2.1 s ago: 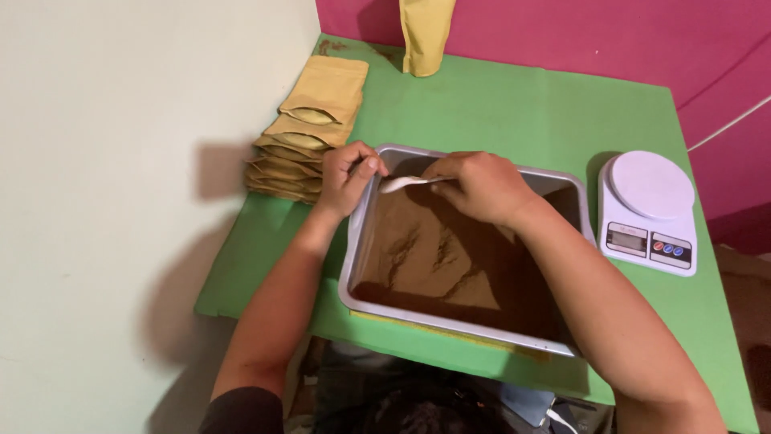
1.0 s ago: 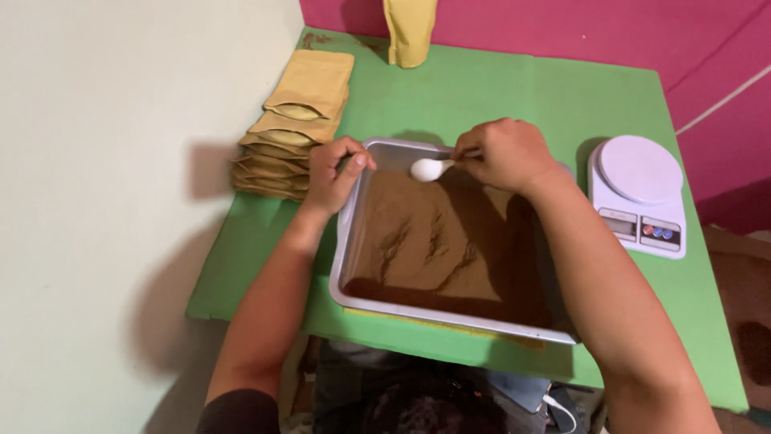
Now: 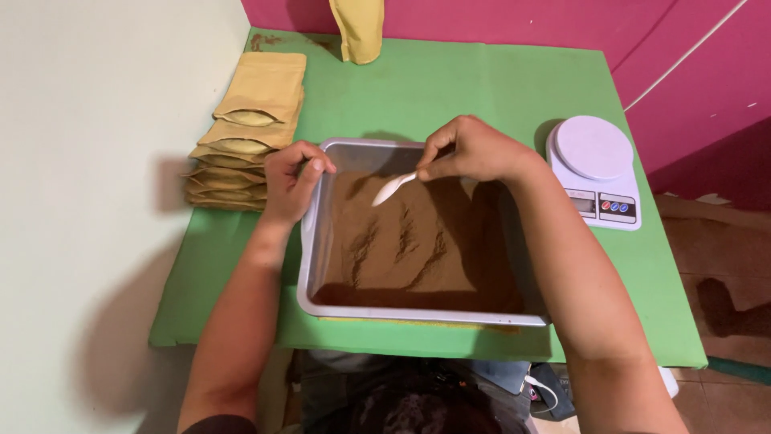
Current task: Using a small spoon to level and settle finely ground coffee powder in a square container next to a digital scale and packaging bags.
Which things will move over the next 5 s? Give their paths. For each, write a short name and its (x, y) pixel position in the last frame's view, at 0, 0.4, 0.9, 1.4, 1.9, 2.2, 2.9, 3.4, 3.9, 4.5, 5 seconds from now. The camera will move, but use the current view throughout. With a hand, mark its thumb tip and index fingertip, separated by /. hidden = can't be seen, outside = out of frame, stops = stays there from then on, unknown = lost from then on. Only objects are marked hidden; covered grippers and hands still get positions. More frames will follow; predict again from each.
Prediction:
small white plastic spoon: (402, 181) (394, 184) (388, 185) (391, 180) (383, 175) (374, 173) (362, 189) (436, 179) (379, 169) (448, 181) (386, 178)
left hand: (324, 154)/(335, 167) (325, 154)/(335, 167) (327, 156)/(334, 168) (325, 156)/(333, 168) (324, 158)/(331, 169) (324, 158)/(331, 170) (324, 158)/(330, 171) (325, 159)/(330, 172) (325, 160)/(330, 173) (309, 158)/(322, 172) (314, 160)/(324, 173)
right hand: (422, 171)/(425, 168) (419, 172)/(421, 169) (406, 176)/(410, 174) (405, 173)/(411, 168) (394, 170)/(401, 166) (382, 172)/(387, 167) (381, 177)/(384, 178) (458, 167)/(459, 170) (398, 174)/(402, 174) (459, 155)/(457, 158) (409, 177)/(409, 176)

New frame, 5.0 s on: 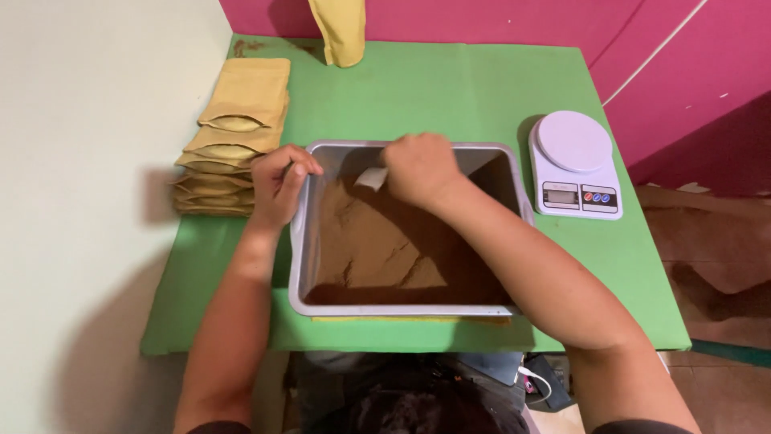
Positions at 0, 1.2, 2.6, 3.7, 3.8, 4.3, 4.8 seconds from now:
small white plastic spoon: (376, 177) (379, 184) (352, 206) (426, 184) (460, 194) (470, 182) (486, 213)
left hand: (303, 162)/(314, 176) (312, 160)/(320, 173) (312, 163)/(321, 173) (321, 158)/(320, 168) (316, 157)/(318, 170) stops
right hand: (399, 175)/(399, 175) (400, 180)/(400, 178) (365, 198)/(368, 194) (451, 185)/(458, 188) (485, 181)/(488, 189) (511, 171)/(509, 179) (531, 193)/(533, 201)

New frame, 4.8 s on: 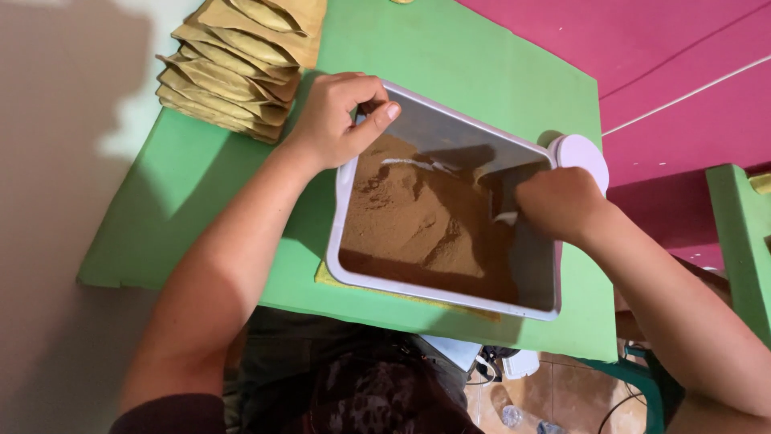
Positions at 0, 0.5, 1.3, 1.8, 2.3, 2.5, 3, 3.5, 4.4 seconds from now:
small white plastic spoon: (507, 217) (518, 268) (474, 257) (441, 250) (476, 192) (521, 168) (554, 176) (596, 187) (596, 187)
right hand: (554, 211)/(552, 219) (535, 255)/(556, 264) (470, 254)/(488, 265) (441, 232)/(453, 241) (427, 160)/(431, 172) (466, 157)/(469, 160) (427, 155)/(423, 156) (399, 212)/(403, 208) (451, 206)/(451, 197)

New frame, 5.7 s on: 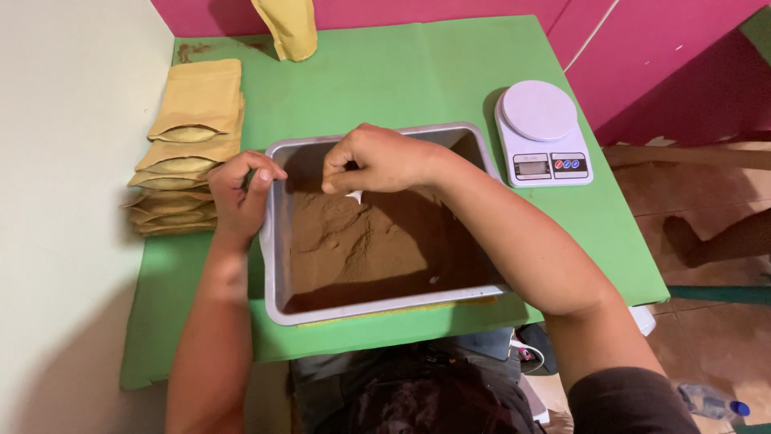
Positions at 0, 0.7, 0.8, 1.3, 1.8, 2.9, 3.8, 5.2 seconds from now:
right hand: (328, 193)/(335, 193) (327, 165)/(336, 165) (330, 169)/(340, 166) (296, 212)/(302, 206) (322, 184)/(327, 186) (308, 239)/(310, 241) (358, 185)/(365, 177) (425, 190)/(420, 185)

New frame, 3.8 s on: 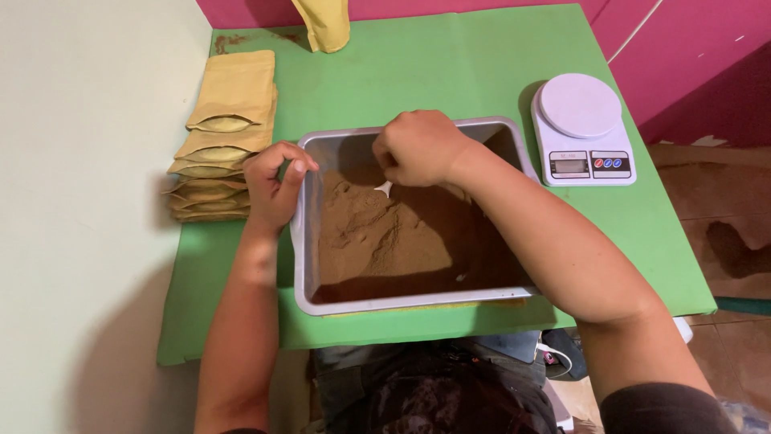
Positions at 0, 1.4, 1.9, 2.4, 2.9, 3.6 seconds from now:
right hand: (385, 176)/(392, 168) (452, 183)/(447, 178) (455, 177)/(456, 175) (455, 168)/(463, 165) (452, 168)/(459, 158) (460, 184)/(470, 182)

